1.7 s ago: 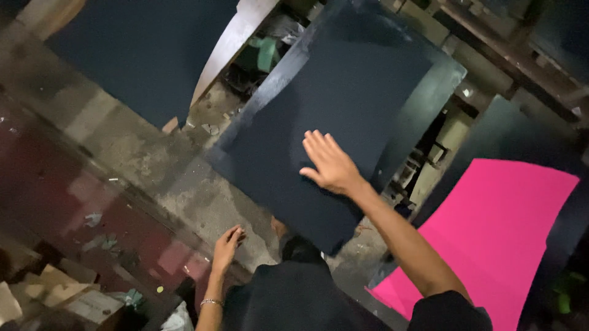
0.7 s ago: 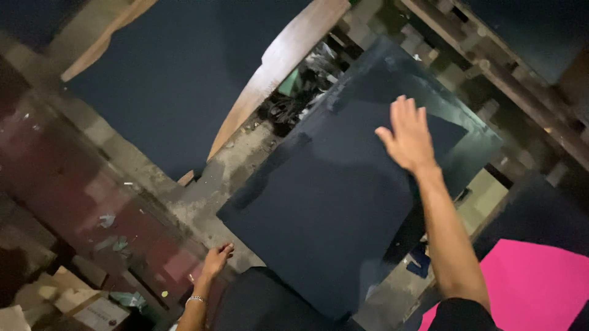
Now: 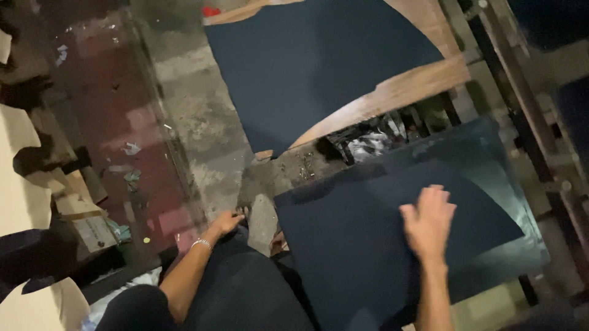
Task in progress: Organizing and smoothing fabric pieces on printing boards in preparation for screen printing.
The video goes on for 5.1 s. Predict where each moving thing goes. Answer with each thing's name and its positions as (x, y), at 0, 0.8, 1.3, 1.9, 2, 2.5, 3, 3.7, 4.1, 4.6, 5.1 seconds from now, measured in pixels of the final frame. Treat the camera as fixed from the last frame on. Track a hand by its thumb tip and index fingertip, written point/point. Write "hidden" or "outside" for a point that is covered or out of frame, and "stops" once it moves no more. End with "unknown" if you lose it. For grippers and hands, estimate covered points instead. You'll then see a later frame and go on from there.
left hand: (245, 214)/(242, 215) (159, 147)/(162, 154) (160, 153)/(165, 158) (167, 147)/(171, 152) (172, 144)/(173, 151) (187, 111)/(186, 119) (185, 106)/(185, 113) (188, 106)/(185, 113) (153, 101)/(155, 108) (141, 110)/(144, 116) (146, 117)/(147, 123)
right hand: (403, 207)/(421, 189) (207, 77)/(227, 46) (225, 52)/(249, 24) (218, 20)/(247, 18) (213, 47)/(229, 20) (251, 39)/(263, 13) outside (215, 38)/(240, 19) (296, 11)/(327, 11) (283, 31)/(306, 28) outside

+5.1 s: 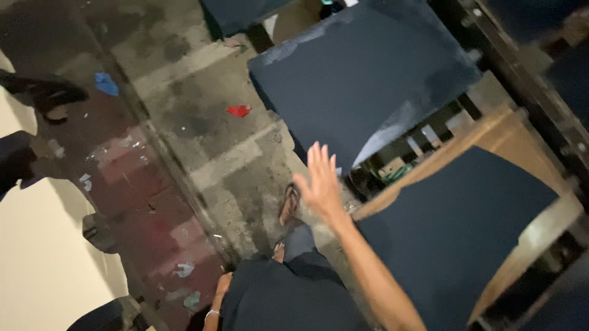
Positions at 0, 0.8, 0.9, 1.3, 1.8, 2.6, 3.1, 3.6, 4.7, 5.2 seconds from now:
dark navy fabric panel: (352, 81) (352, 81) (352, 81) (352, 81) (341, 78) (349, 76) (346, 80) (348, 79) (344, 25) (356, 63)
left hand: (238, 272)/(241, 278) (208, 171)/(212, 166) (207, 143)/(208, 149) (227, 49)/(226, 49) (281, 32)/(286, 34) (341, 36)/(350, 28) (354, 52)/(363, 44) (354, 49)/(367, 49) (358, 30)/outside (376, 21)/(384, 16)
right hand: (297, 175)/(312, 148) (301, 64)/(315, 55) (332, 49)/(352, 46) (335, 59)/(355, 49) (377, 24)/(379, 25) (365, 109)/(365, 109) (371, 104)/(371, 104) (376, 97)/(376, 99) (397, 21)/(399, 15) (401, 83)/(420, 73)

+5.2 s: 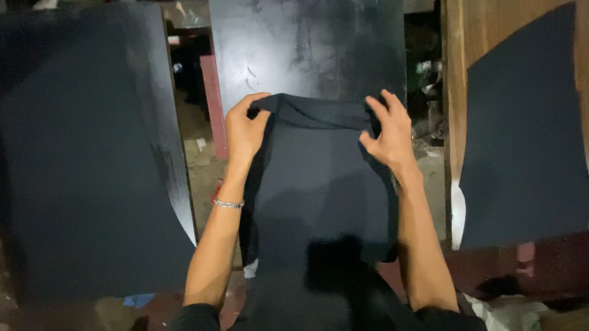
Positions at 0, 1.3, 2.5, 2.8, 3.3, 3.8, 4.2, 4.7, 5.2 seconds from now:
dark navy fabric panel: (320, 179) (318, 165) (320, 155) (320, 160) (313, 164) (312, 160) (317, 163) stops
left hand: (268, 107)/(268, 94) (259, 80)/(254, 76) (302, 54)/(286, 65) (296, 44)/(286, 46) (299, 134)/(291, 110) (301, 88)/(281, 59) (314, 93)/(297, 63) (317, 91)/(302, 64) (304, 83)/(294, 59)
right hand: (366, 130)/(368, 99) (356, 22)/(364, 32) outside (352, 4)/(353, 6) (298, 120)/(315, 88) (305, 43)/(333, 18) (321, 46)/(341, 27) (314, 45)/(341, 24) (304, 57)/(337, 26)

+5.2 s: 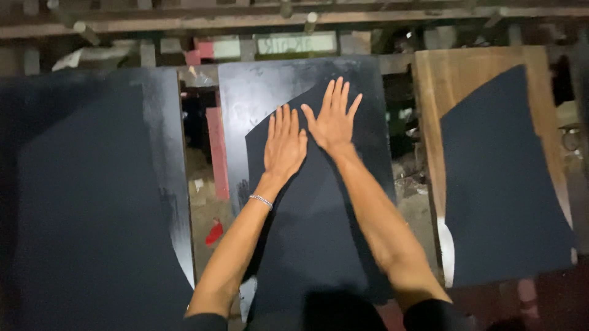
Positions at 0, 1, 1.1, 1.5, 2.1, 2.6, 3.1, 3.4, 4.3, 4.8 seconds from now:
left hand: (303, 131)/(294, 111) (332, 287)/(322, 263) (332, 301)/(323, 277) (318, 326)/(330, 308) outside (83, 318)/(85, 291) (83, 223)/(80, 201) (90, 165)/(86, 144) outside outside
right hand: (303, 109)/(330, 84) (336, 278)/(363, 259) (336, 288)/(360, 270) (332, 307)/(353, 285) outside (90, 317)/(83, 294) (90, 225)/(86, 200) (91, 171)/(91, 146) (85, 245)/(115, 215) (109, 295)/(131, 273)

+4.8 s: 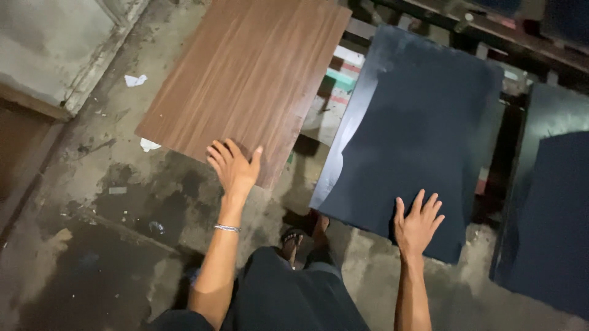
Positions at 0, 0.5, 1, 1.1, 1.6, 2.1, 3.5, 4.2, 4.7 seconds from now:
left hand: (261, 150)/(228, 142) (387, 201)/(382, 178) (417, 138)/(412, 121) (422, 125)/(419, 108) (439, 79)/(436, 66) (425, 109)/(421, 92) (434, 100)/(441, 88) (446, 87)/(448, 74) (421, 128)/(424, 111)
right hand: (399, 199)/(422, 191) (393, 202)/(420, 198) (411, 146)/(432, 138) (417, 133)/(438, 124) (436, 88)/(455, 78) (428, 115)/(442, 107) (439, 110)/(441, 92) (456, 80)/(464, 67) (422, 130)/(426, 112)

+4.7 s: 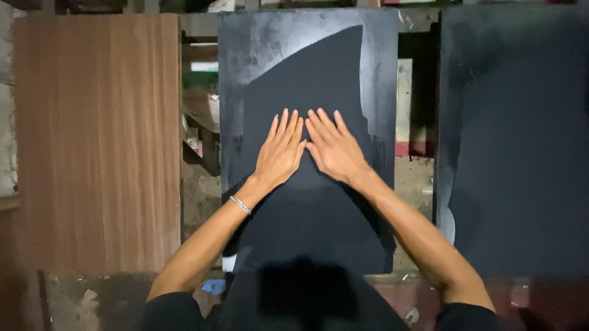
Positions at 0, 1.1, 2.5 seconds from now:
left hand: (305, 142)/(302, 119) outside/(344, 298) outside
right hand: (306, 145)/(305, 120) (338, 314)/(350, 296) outside

